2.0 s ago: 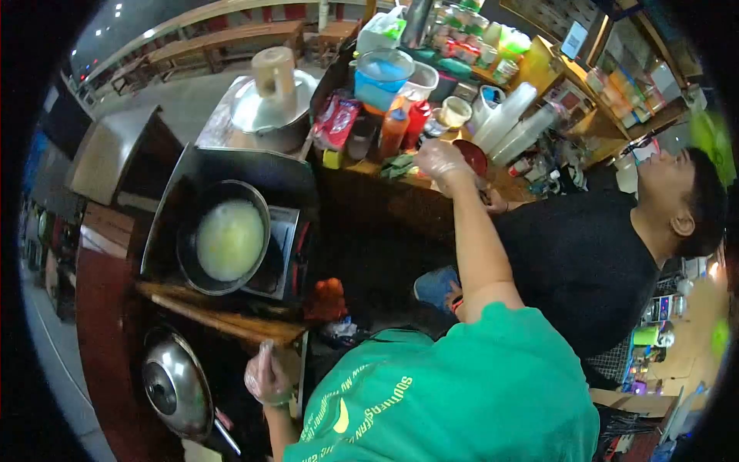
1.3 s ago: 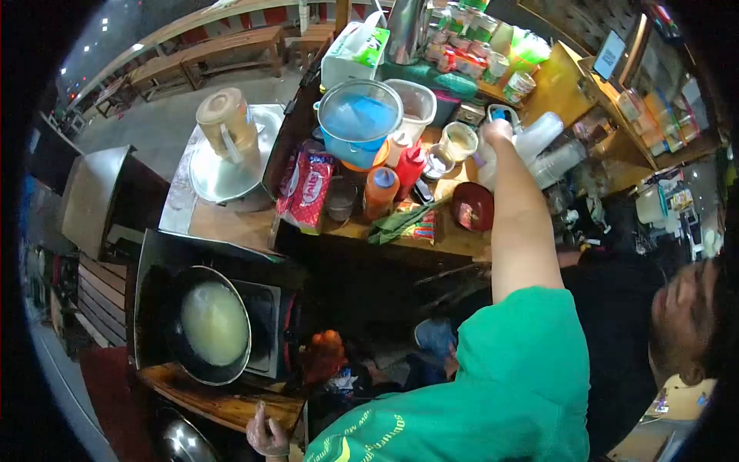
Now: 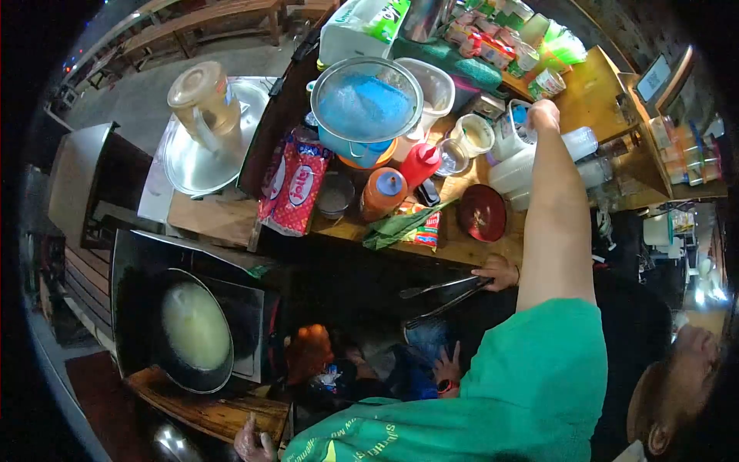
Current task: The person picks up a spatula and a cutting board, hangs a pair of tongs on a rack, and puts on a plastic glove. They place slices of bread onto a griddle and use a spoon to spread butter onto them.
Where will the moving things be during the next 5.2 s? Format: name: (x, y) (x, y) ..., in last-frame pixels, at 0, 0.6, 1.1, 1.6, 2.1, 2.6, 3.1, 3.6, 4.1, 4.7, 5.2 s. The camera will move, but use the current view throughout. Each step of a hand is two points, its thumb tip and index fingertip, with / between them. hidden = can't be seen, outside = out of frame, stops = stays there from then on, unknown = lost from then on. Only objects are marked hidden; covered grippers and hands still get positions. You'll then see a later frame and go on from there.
metal spoon: hidden hidden outside outside outside outside outside (229, 454) (227, 423) (238, 427) hidden
yellow and white butter packet: hidden hidden hidden hidden hidden (208, 436) outside (250, 454) (249, 432) stops
left hand: (264, 429)/(250, 415) (260, 436)/(250, 427) outside outside outside outside outside (256, 461)/(254, 455) (250, 436)/(250, 437) stops
right hand: (528, 119)/(534, 115) (533, 86)/(538, 102) outside (205, 390)/(203, 378) (191, 383)/(196, 374) (213, 436)/(211, 432) outside (245, 456)/(246, 453) (239, 418)/(238, 426) (246, 403)/(241, 410) (246, 405)/(239, 414)

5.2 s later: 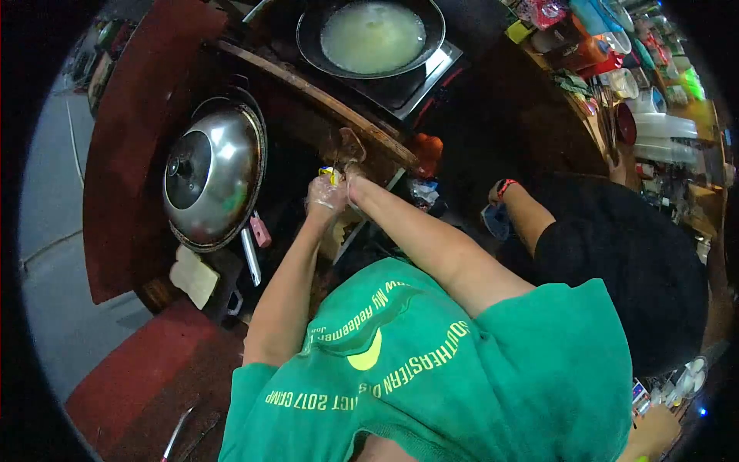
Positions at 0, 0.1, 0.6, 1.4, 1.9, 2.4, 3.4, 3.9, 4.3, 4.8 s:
metal spoon: hidden hidden hidden (309, 158) (313, 160) (312, 167) (328, 174) stops
yellow and white butter packet: (333, 177) (331, 176) (330, 174) (332, 183) (331, 185) (332, 190) (359, 192) (354, 190) (350, 185) (347, 183)
left hand: (346, 176)/(338, 186) (344, 176)/(337, 185) (340, 180)/(336, 185) (335, 183)/(335, 188) (334, 187)/(333, 192) (339, 193)/(333, 195) (324, 186)/(330, 190) (324, 184)/(332, 187) (324, 182)/(332, 184) (326, 177)/(333, 181)
right hand: (341, 157)/(325, 164) (341, 155)/(325, 163) (340, 149)/(324, 163) (339, 155)/(324, 164) (339, 156)/(323, 163) (331, 161)/(324, 165) (337, 172)/(337, 174) (330, 167)/(334, 176) (331, 159)/(328, 166) (330, 160)/(332, 166)

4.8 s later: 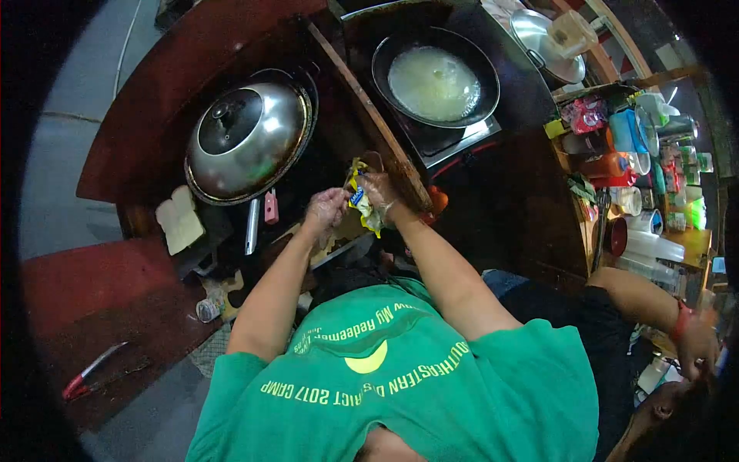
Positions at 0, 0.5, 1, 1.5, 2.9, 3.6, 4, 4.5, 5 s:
metal spoon: (348, 185) (347, 182) (342, 180) (206, 293) (173, 213) (174, 208) (175, 226) (180, 244) (229, 275)
yellow and white butter packet: (363, 201) (363, 199) (368, 225) (333, 217) stops
left hand: (344, 188)/(348, 194) (344, 189)/(349, 195) (335, 199)/(342, 203) (216, 304)/(222, 301) (161, 220)/(164, 217) (164, 219)/(168, 213) (159, 232)/(161, 232) (171, 253)/(172, 252) (219, 291)/(224, 288)
right hand: (354, 175)/(352, 181) (354, 174)/(354, 179) (357, 193)/(354, 202) (330, 213)/(341, 215) (198, 237)/(202, 227) (198, 234)/(205, 226) (199, 234)/(207, 226) (247, 254)/(256, 249) (373, 192)/(378, 188)

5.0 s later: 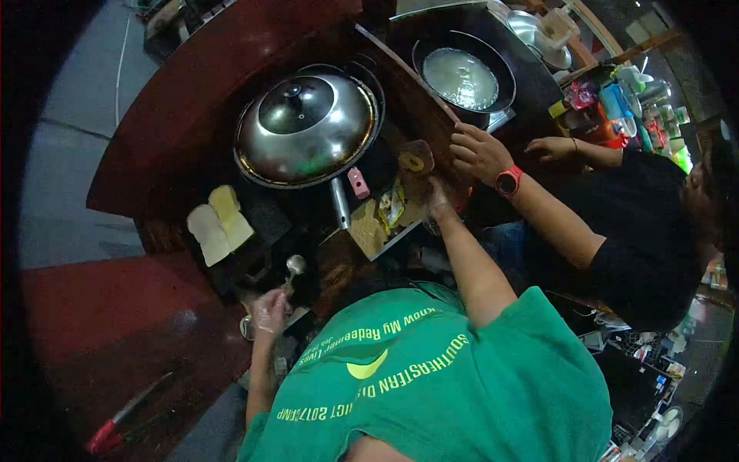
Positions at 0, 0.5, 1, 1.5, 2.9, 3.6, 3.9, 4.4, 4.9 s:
metal spoon: (292, 274) (377, 238) (413, 200) (410, 201) (389, 217) (225, 238) (220, 230) (228, 244) (198, 229)
small plastic butter tub: (416, 158) (420, 160) (425, 186) (415, 189) (408, 196) (430, 173) stops
left hand: (283, 292)/(287, 290) (361, 250)/(361, 242) (398, 213)/(395, 212) (397, 218)/(394, 213) (379, 235)/(386, 241) (212, 255)/(211, 252) (207, 250)/(207, 246) (217, 252)/(216, 250) (196, 246)/(199, 241)
right hand: (424, 176)/(426, 174) (430, 162)/(429, 172) (437, 198)/(437, 196) (430, 201)/(432, 202) (431, 199)/(427, 202) (438, 182)/(433, 180) (437, 182)/(427, 182) (444, 203)/(438, 206) (435, 220)/(434, 224)

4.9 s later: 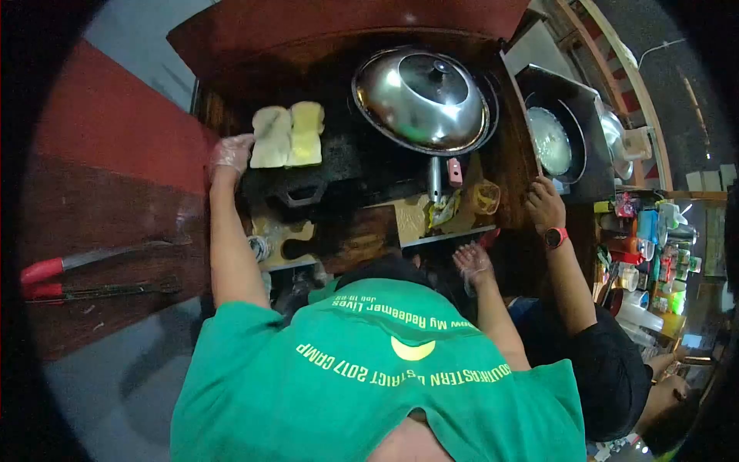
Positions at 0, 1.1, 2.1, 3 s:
metal spoon: (266, 126) (253, 132) (406, 228) hidden
left hand: (254, 140)/(259, 137) (235, 148)/(236, 150) (385, 232)/(390, 227) (448, 229)/(454, 205)
right hand: (472, 240)/(469, 244) (460, 256)/(458, 259) (453, 281)/(454, 283) (674, 195)/(665, 189)

